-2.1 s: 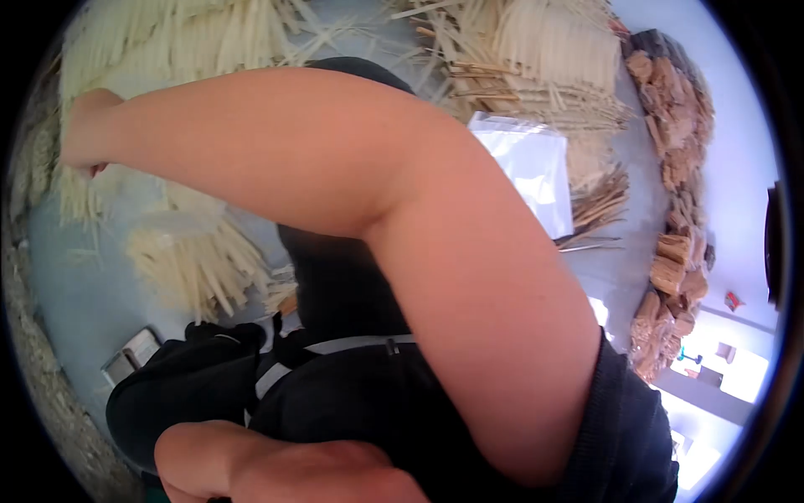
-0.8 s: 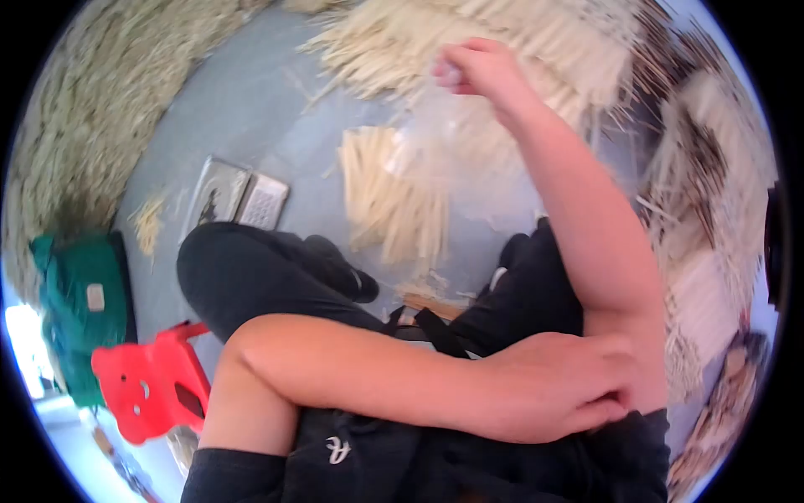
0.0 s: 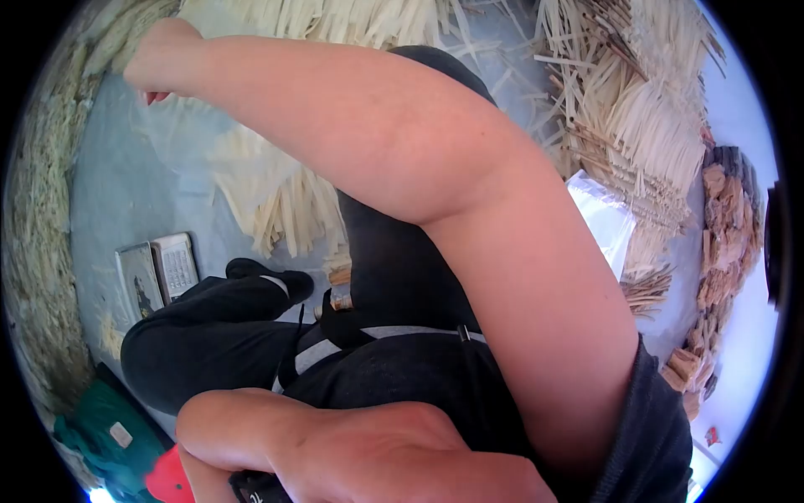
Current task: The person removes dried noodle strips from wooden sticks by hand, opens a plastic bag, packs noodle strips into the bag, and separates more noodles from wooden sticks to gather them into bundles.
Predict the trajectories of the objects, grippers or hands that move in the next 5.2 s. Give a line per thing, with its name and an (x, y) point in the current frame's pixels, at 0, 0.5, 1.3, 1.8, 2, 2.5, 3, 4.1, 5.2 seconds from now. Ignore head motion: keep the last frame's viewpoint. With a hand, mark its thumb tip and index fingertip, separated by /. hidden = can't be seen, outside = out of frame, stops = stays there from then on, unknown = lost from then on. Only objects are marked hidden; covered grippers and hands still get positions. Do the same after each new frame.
clear plastic bag: (203, 151) (199, 153) (219, 136) (118, 146) (99, 132) (153, 179) (167, 187) (206, 181) (184, 208)
digital weighing scale: (157, 273) (157, 273) (157, 273) (157, 273) (146, 306) (159, 303) (146, 316) (137, 311) (137, 311)
left hand: outside outside (37, 363)/(42, 358) (130, 340)/(136, 340) (146, 280)/(148, 280) (179, 244)/(181, 242) (167, 259)/(168, 255) (182, 233)/(185, 234) (157, 276)/(162, 280)
right hand: (144, 82)/(144, 102) (154, 72)/(154, 91) (86, 91)/(98, 89) unknown

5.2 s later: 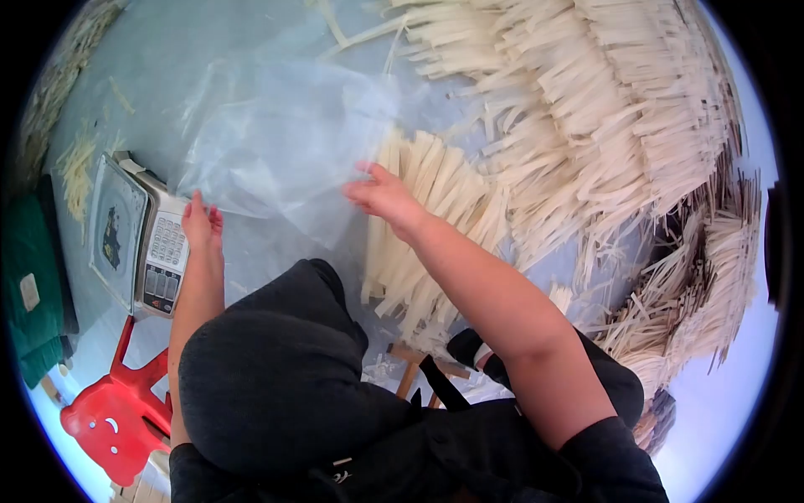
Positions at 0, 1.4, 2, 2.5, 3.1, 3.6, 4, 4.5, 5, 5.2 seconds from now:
clear plastic bag: (289, 138) (272, 133) (272, 133) (272, 133) (252, 135) stops
large bundle of dried noodle strips: (412, 226) (412, 226) (412, 226) (412, 226) (412, 226) (412, 226) (412, 226) (412, 226) (420, 204) (408, 204)
thin stray noodle strip: hidden (380, 80) (380, 80) (380, 80) (380, 80) (372, 87) (554, 181) hidden hidden hidden
left hand: (192, 193)/(192, 197) (430, 193)/(377, 167) (397, 192)/(377, 177) (327, 210)/(340, 205) (277, 196)/(280, 196) (265, 184)/(265, 183) (301, 208)/(304, 200) (381, 237)/(387, 224) (382, 190)/(363, 171) (391, 176)/(376, 174)
right hand: (348, 192)/(360, 168) (478, 242)/(480, 243) (491, 205)/(507, 195) (372, 246)/(369, 237) (359, 140)/(354, 133) (378, 94)/(375, 81) (562, 175)/(550, 163) (467, 163)/(465, 155) (471, 184)/(483, 161) (432, 200)/(444, 177)

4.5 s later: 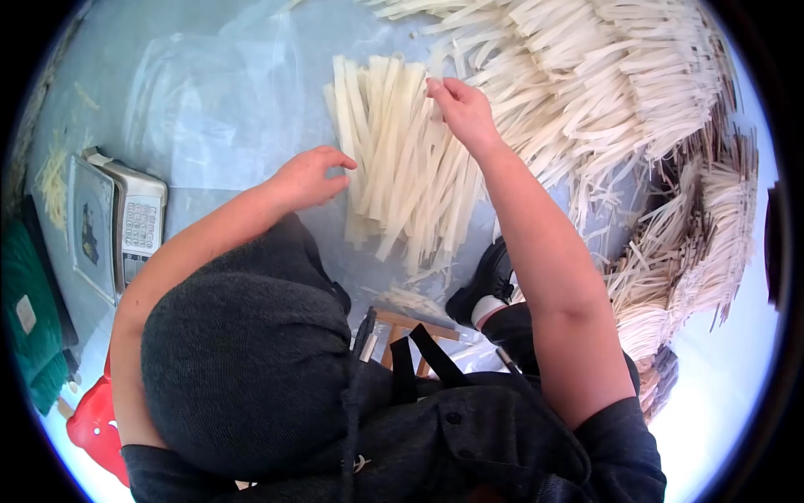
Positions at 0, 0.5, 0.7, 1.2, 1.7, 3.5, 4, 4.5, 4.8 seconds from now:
large bundle of dried noodle strips: (392, 153) (390, 147) (379, 148) (360, 169) (353, 166) (364, 161) stops
left hand: (343, 182)/(350, 168) (343, 135)/(325, 120) (351, 119)/(339, 122) (330, 151)/(312, 153) (337, 161)/(336, 150) (328, 160)/(326, 161) (327, 164)/(323, 162) (324, 169)/(320, 167) (326, 172)/(326, 173)
right hand: (432, 93)/(430, 87) (442, 119)/(453, 96) (401, 141)/(414, 117) (413, 148)/(425, 129) (381, 149)/(387, 132) outside outside outside outside

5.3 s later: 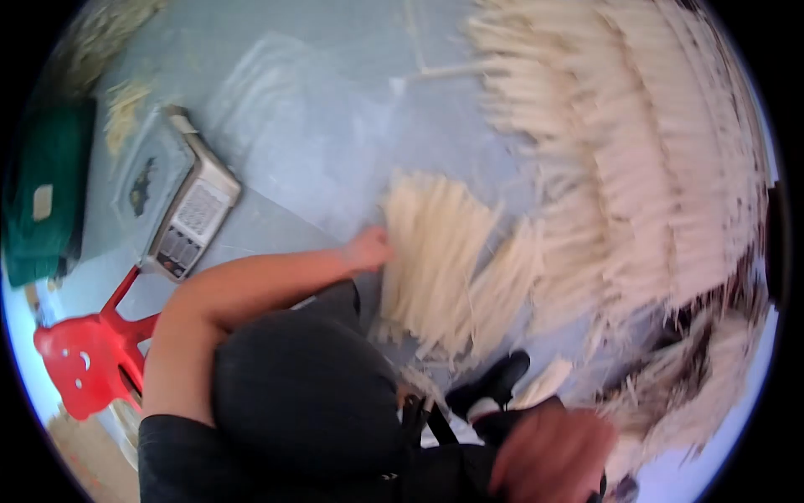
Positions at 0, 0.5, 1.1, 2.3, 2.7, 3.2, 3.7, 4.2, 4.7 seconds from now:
clear plastic bag: (301, 132) (301, 132) (301, 132) (301, 132) (301, 132) (300, 126) (323, 121) (348, 165) (347, 176)
large bundle of dried noodle strips: (431, 258) (435, 258) (427, 279) (507, 256) (485, 232) (448, 227) (404, 229) (381, 219) (354, 228)
left hand: (393, 252)/(391, 249) (409, 243)/(400, 226) (437, 274)/(433, 270) (393, 189)/(372, 167) (377, 192)/(348, 174) (353, 188)/(359, 169) (339, 172)/(344, 152) (371, 236)/(375, 199) (365, 254)/(373, 248)
right hand: (581, 471)/(550, 472) (451, 254)/(476, 243) (408, 290)/(420, 263) (490, 258)/(495, 235) (457, 253)/(466, 219) (425, 247)/(433, 215) (403, 243)/(417, 214) (365, 207)/(375, 179) (356, 237)/(373, 212)

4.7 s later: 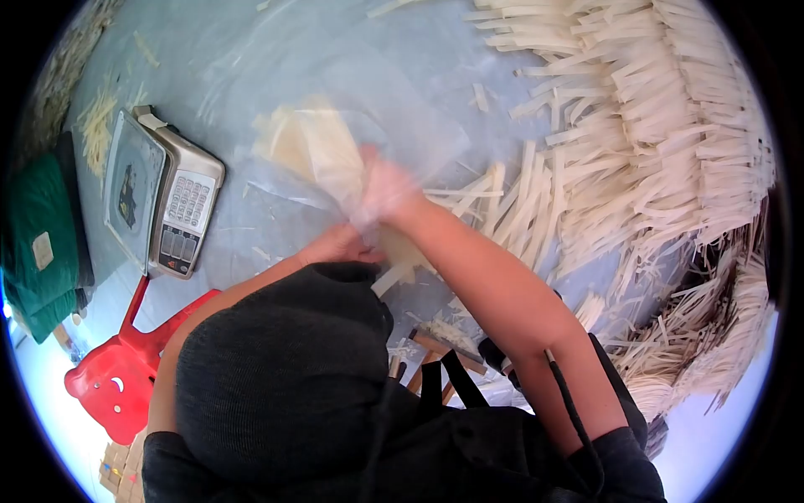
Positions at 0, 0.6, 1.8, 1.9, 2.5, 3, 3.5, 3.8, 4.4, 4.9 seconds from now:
clear plastic bag: (333, 126) (341, 126) (321, 122) (325, 120) (329, 124) (335, 126) (323, 112) (322, 117) (328, 129) (330, 153)
large bundle of dried noodle strips: (349, 182) (353, 204) (368, 218) (370, 215) (376, 218) (383, 219) (366, 206) stops
small bundle of dried noodle strips: (518, 216) (518, 216) (518, 216) (518, 216) (532, 238) (510, 196) (483, 247) (442, 203) (393, 159) (393, 159)
left hand: (365, 211)/(376, 200) (405, 216)/(424, 204) (380, 205)/(390, 194) (382, 206)/(394, 195) (390, 217)/(402, 200) (389, 215)/(407, 193) (369, 171)/(371, 159) (382, 188)/(386, 171) (273, 117)/(271, 115) (262, 113)/(268, 120)
right hand: (354, 192)/(369, 160) (359, 223)/(362, 178) (483, 240)/(483, 227) (474, 247)/(473, 225) (514, 254)/(566, 246) (498, 223)/(526, 187) (497, 274)/(494, 232) (428, 223)/(431, 174) (480, 203)/(505, 179) (485, 159)/(494, 152)

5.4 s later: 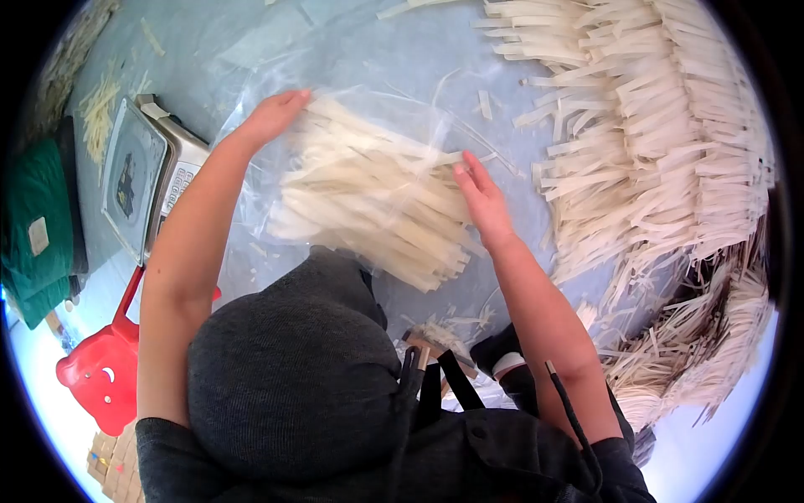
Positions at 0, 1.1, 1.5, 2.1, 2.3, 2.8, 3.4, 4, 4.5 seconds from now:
clear plastic bag: (337, 166) (330, 150) (371, 169) stops
large bundle of dried noodle strips: (371, 207) (375, 192) (384, 199) stops
small bundle of dried noodle strips: (387, 157) (408, 152) (430, 170) hidden hidden hidden hidden hidden hidden
long flat noodle strip: hidden hidden hidden hidden hidden hidden (662, 188) (653, 232) (653, 209)
few dried noodle strips: hidden hidden hidden hidden hidden (673, 265) (672, 235) (651, 256) (641, 255)
left hand: (307, 91)/(302, 93) (268, 169)/(279, 187) (287, 155)/(274, 119) outside (631, 484)/(645, 461) (655, 253)/(651, 229) (646, 206)/(633, 194) (634, 245)/(623, 246) (622, 233)/(609, 227)
right hand: (465, 166)/(473, 155) (467, 196)/(470, 193) (638, 306)/(639, 280) (620, 440)/(623, 425) (628, 422)/(627, 407) (665, 294)/(657, 284) (673, 244)/(665, 249) (651, 268)/(644, 263) (675, 282)/(687, 286)

